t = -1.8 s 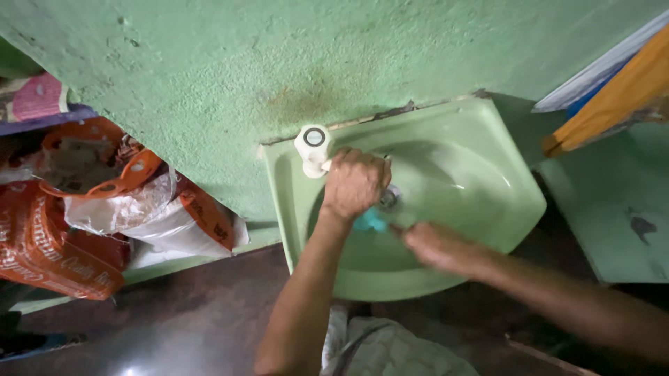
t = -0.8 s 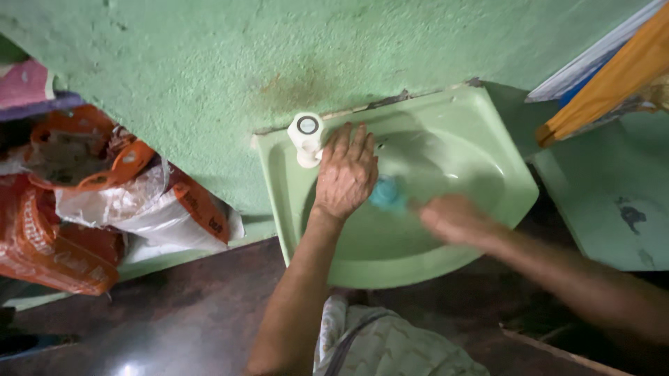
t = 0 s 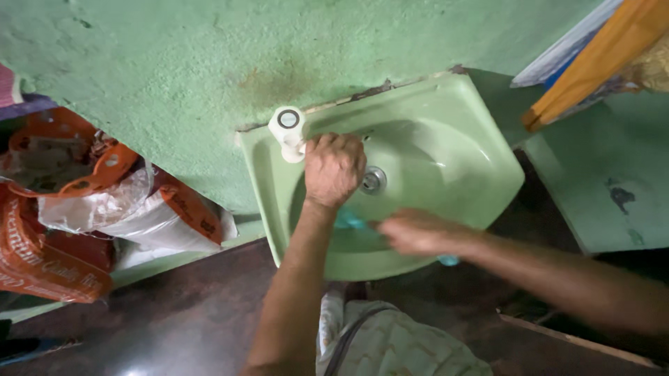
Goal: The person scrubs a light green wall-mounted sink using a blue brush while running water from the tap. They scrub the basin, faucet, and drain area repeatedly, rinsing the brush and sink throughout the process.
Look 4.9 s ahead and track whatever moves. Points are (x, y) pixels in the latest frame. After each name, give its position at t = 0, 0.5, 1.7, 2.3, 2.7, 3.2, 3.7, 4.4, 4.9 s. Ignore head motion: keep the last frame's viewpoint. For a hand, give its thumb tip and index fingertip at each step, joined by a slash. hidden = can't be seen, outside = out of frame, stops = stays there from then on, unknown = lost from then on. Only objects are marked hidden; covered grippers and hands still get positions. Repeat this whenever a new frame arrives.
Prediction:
blue scrub brush: (358, 222) (360, 206) (471, 195) (442, 221) (435, 200) (386, 224) (346, 230) (486, 191) (499, 185)
left hand: (361, 151)/(357, 144) (364, 155)/(359, 158) (361, 153)/(355, 156) stops
right hand: (399, 235)/(398, 231) (396, 225)/(398, 226) (479, 214)/(471, 210) (461, 231)/(460, 232) (443, 226)/(447, 230) (419, 238)/(422, 239) (385, 243)/(384, 241) (494, 214)/(491, 215) (511, 216)/(500, 210)

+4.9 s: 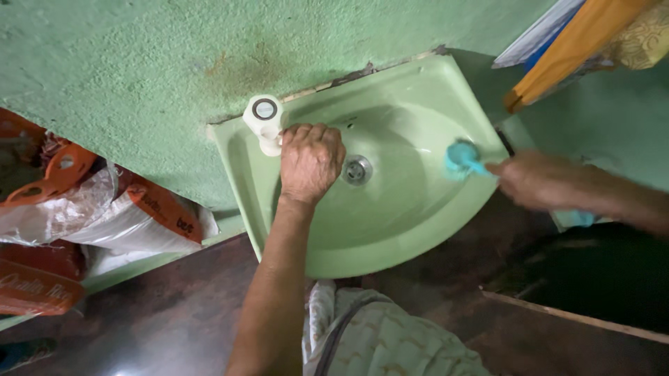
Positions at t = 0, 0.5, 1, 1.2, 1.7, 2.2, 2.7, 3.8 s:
blue scrub brush: (478, 167) (435, 216) (393, 233) (464, 166) (462, 162) (398, 130) (410, 133) (378, 131)
right hand: (491, 198)/(479, 192) (466, 230)/(455, 217) (435, 249)/(424, 239) (474, 190)/(480, 196) (470, 182)/(478, 187) (428, 127)/(408, 119) (437, 135)/(415, 124) (419, 122)/(397, 119)

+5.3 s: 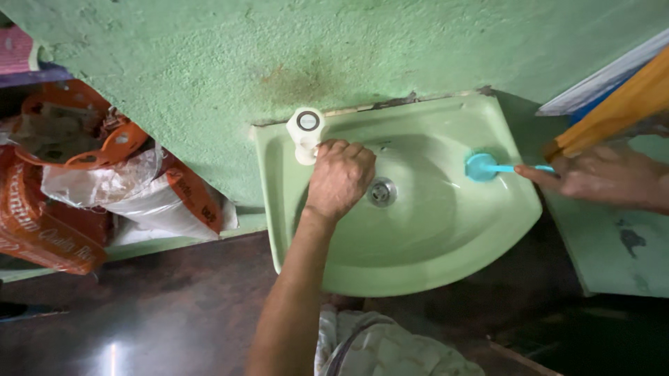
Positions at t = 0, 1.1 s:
blue scrub brush: (505, 168) (469, 133)
left hand: (368, 162)/(363, 165) (370, 171)/(362, 150)
right hand: (565, 171)/(517, 159) (460, 160)/(465, 147)

